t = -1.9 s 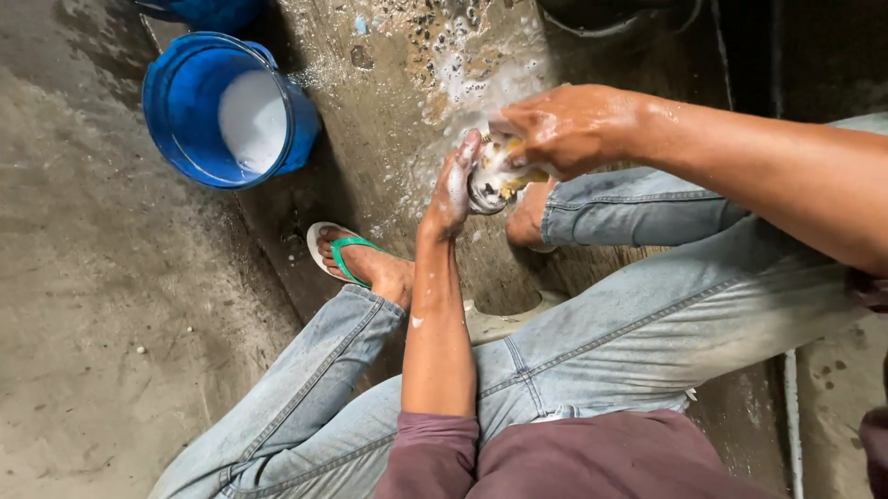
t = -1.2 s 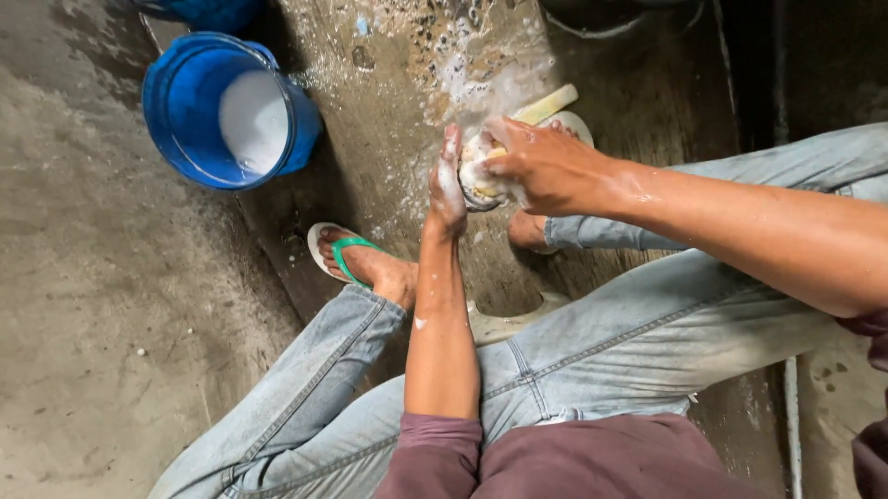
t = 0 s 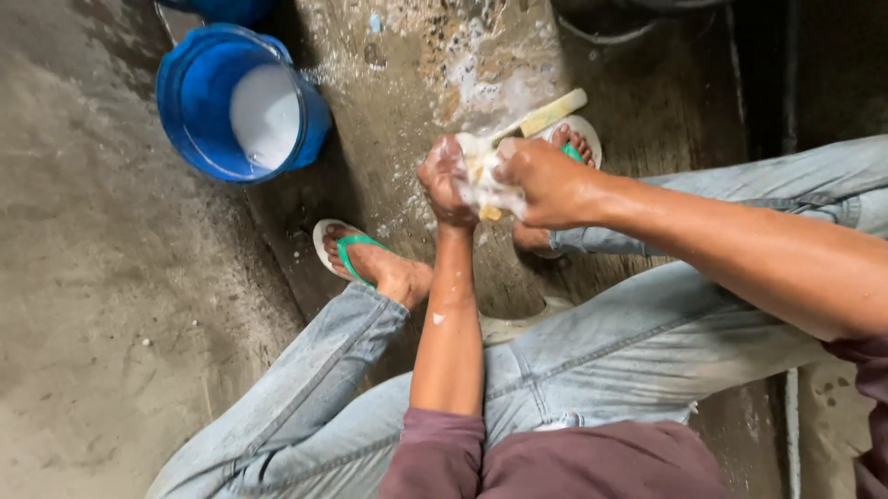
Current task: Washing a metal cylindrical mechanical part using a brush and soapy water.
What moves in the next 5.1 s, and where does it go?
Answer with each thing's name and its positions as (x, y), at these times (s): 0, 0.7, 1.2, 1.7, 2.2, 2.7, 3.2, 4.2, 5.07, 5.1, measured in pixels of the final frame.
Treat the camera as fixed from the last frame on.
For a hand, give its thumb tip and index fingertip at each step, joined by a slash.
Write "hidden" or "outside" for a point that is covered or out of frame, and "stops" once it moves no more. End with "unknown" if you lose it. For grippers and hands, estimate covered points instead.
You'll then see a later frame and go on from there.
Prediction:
metal ring gear with shaft: (466, 175) (476, 174) (486, 163) (454, 166) (448, 168) (483, 168) (476, 176) (483, 157) (459, 165) (459, 166)
yellow sponge: (487, 186) (489, 163) (526, 181) (468, 180) (469, 180) (520, 149) (485, 154) (546, 108) (486, 163) (485, 162)
left hand: (460, 160)/(449, 149) (452, 128)/(476, 133) (488, 137)/(485, 150) (449, 131)/(478, 144) (435, 120)/(476, 123) (431, 155)/(466, 146) (455, 141)/(468, 136) (450, 160)/(485, 136) (446, 137)/(478, 152) (450, 137)/(481, 150)
right hand: (504, 199)/(512, 207) (522, 178)/(503, 166) (538, 178)/(522, 180) (499, 188)/(483, 186) (498, 190)/(478, 168) (518, 170)/(519, 151) (499, 159)/(492, 160) (531, 146)/(538, 119) (500, 180)/(496, 180) (514, 179)/(503, 177)

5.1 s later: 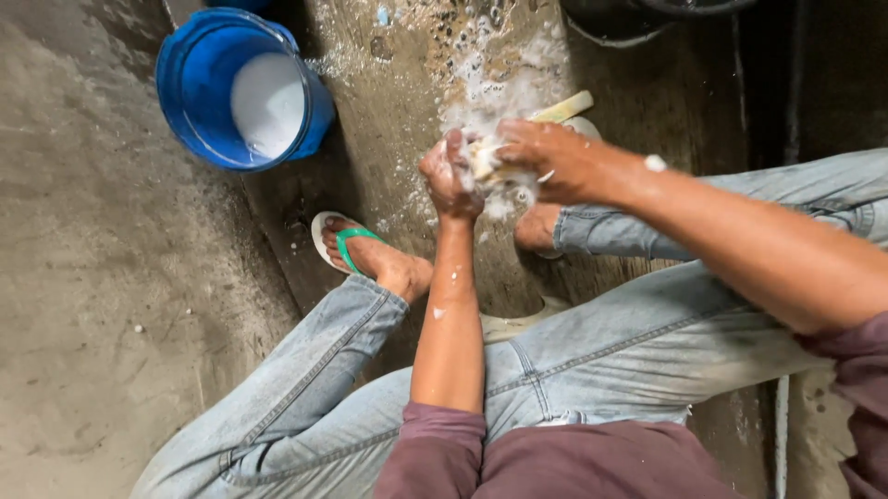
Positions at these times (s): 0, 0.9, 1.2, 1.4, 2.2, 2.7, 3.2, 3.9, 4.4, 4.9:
metal ring gear with shaft: (466, 162) (474, 175) (491, 169) (455, 161) (536, 38) (550, 6) (545, 30) (555, 16) (547, 31) (540, 44)
yellow sponge: (490, 159) (503, 142) (474, 125) (380, 65) (259, 52) stops
left hand: (459, 133)/(488, 147) (433, 135)/(479, 140) (443, 125)/(484, 112) (408, 131)/(464, 137) outside/(535, 8) outside/(559, 4) outside/(549, 7) outside (534, 27)/(517, 67) (527, 5)/(546, 17)
right hand: (521, 177)/(510, 175) (539, 173)/(513, 172) (517, 137)/(498, 135) (387, 77)/(381, 61) outside outside outside outside outside outside

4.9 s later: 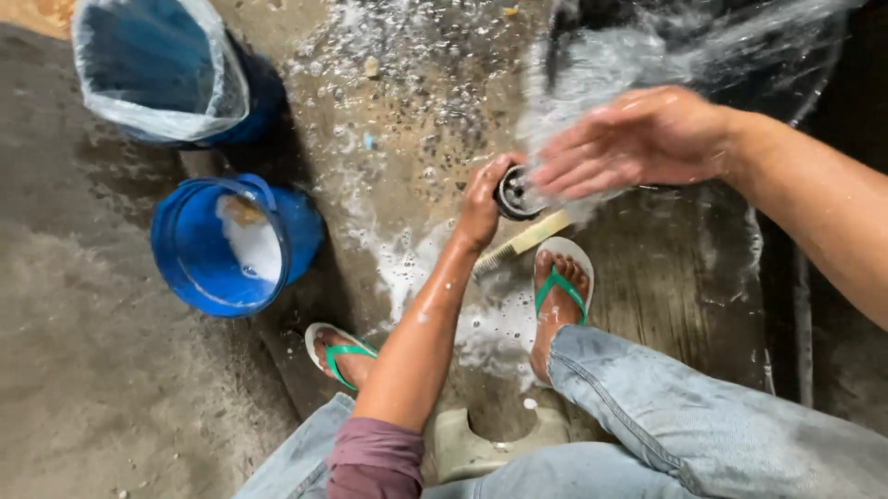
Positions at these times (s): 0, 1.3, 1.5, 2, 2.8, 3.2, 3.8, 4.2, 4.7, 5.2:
metal ring gear with shaft: (519, 193) (536, 178) (528, 189) (520, 187) (526, 173) (547, 175) (548, 217) (528, 226) (535, 233) (545, 225)
left hand: (503, 161)/(526, 165) (488, 139)/(547, 146) (481, 152)/(524, 164) (499, 149)/(534, 159) (482, 149)/(549, 149) (514, 157)/(555, 157) (545, 211)/(549, 188) (503, 191)/(526, 208) (507, 189)/(534, 229) (520, 187)/(532, 230)
right hand: (598, 117)/(553, 156) (674, 61)/(654, 78) (600, 115)/(555, 150) (686, 48)/(680, 62) (669, 82)/(645, 83) (548, 222)/(565, 195) (570, 235)/(569, 249) (539, 250)/(542, 225) (559, 250)/(561, 229) (578, 232)/(579, 230)

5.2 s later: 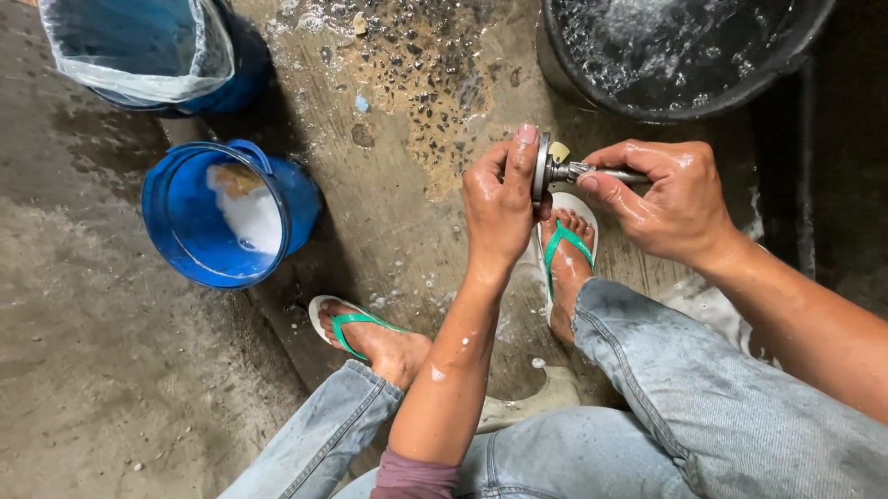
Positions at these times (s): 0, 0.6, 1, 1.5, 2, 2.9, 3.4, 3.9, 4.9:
metal ring gear with shaft: (552, 169) (556, 181) (585, 234) (580, 206) (687, 323) hidden hidden hidden hidden
small dark forked lever: hidden hidden hidden hidden hidden hidden hidden (347, 262) (511, 132)
left hand: (525, 130)/(538, 176) (566, 161)/(548, 154) (639, 273)/(601, 195) (587, 246)/(540, 165) (445, 253)/(435, 240) (383, 243)/(381, 248) (305, 287)/(283, 288) (348, 255)/(341, 259) (507, 130)/(521, 110)
right hand: (586, 173)/(587, 171) (572, 204)/(578, 180) (600, 246)/(579, 211) (600, 227)/(601, 240) (695, 335)/(707, 340) (742, 276)/(736, 268) unknown

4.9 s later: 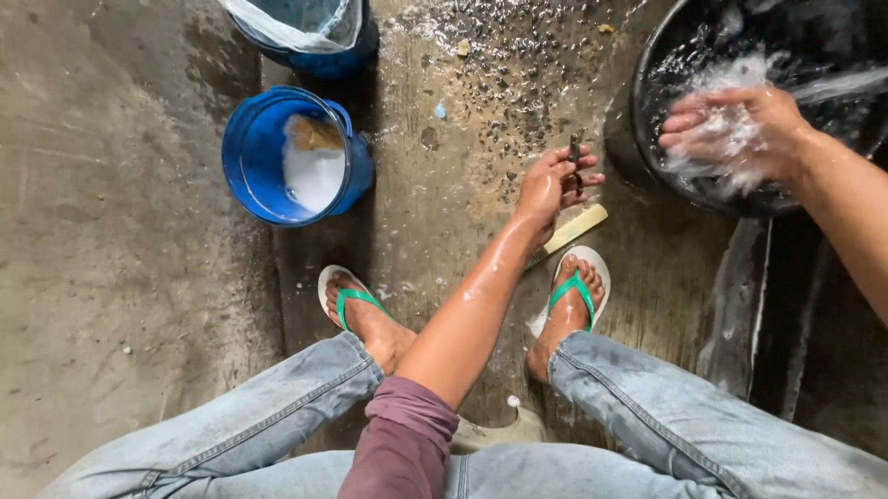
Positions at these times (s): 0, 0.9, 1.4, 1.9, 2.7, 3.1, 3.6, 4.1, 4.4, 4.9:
small dark forked lever: (574, 166) (596, 160) (578, 159) (602, 143) (654, 297) (676, 362) (610, 447) hidden hidden hidden
left hand: (572, 164)/(589, 151) (563, 117)/(605, 145) (579, 148)/(587, 151) (594, 114)/(613, 124) (518, 136)/(556, 159) (411, 204)/(421, 217) (433, 236)/(428, 250) (456, 223)/(451, 203) (466, 104)/(462, 73) outside
right hand: (716, 104)/(689, 113) (627, 160)/(616, 146) (704, 90)/(701, 90) (632, 110)/(605, 120) (658, 144)/(662, 143) (677, 368)/(683, 363) (619, 441)/(618, 442) (660, 366)/(660, 349) (727, 188)/(721, 178) (724, 142)/(714, 138)

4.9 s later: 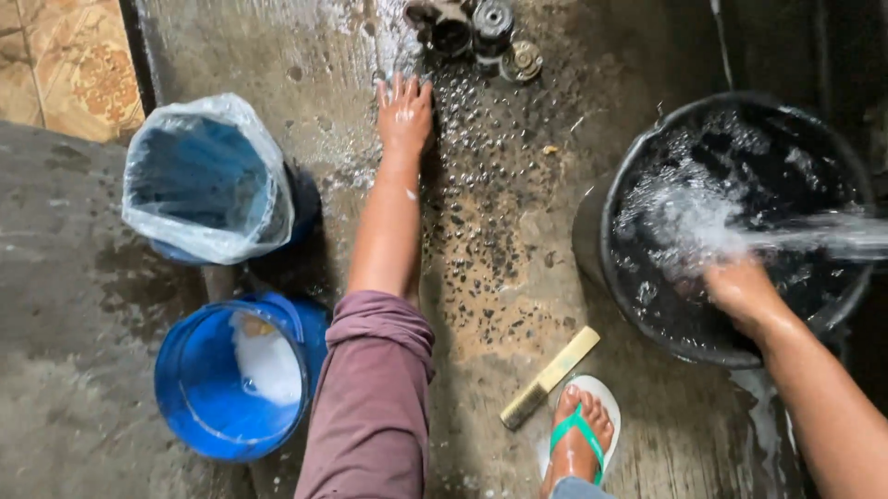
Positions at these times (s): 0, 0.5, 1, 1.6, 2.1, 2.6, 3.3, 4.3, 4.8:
wooden-handled wire brush: (549, 377) (549, 377) (538, 381) (455, 324) (286, 326) (323, 421) (514, 412) (500, 379) (519, 355)
small metal cylinder: (441, 158) (470, 213) (492, 347) (372, 428) (397, 400) (419, 374) (470, 449) (455, 419) (456, 438)
left hand: (417, 107)/(430, 79) (486, 208)/(456, 187) (491, 305)/(503, 315) (359, 382)/(387, 386) (389, 372)/(417, 356) (396, 342)/(412, 333) (443, 378)/(466, 385) (441, 382)/(469, 386) (435, 388)/(464, 392)
right hand: (694, 255)/(682, 247) (697, 216)/(657, 225) (577, 379)/(550, 350) (499, 351)/(480, 324) (312, 363)/(306, 346) (337, 473)/(309, 422) (514, 410)/(530, 427) (511, 397)/(526, 412) unknown

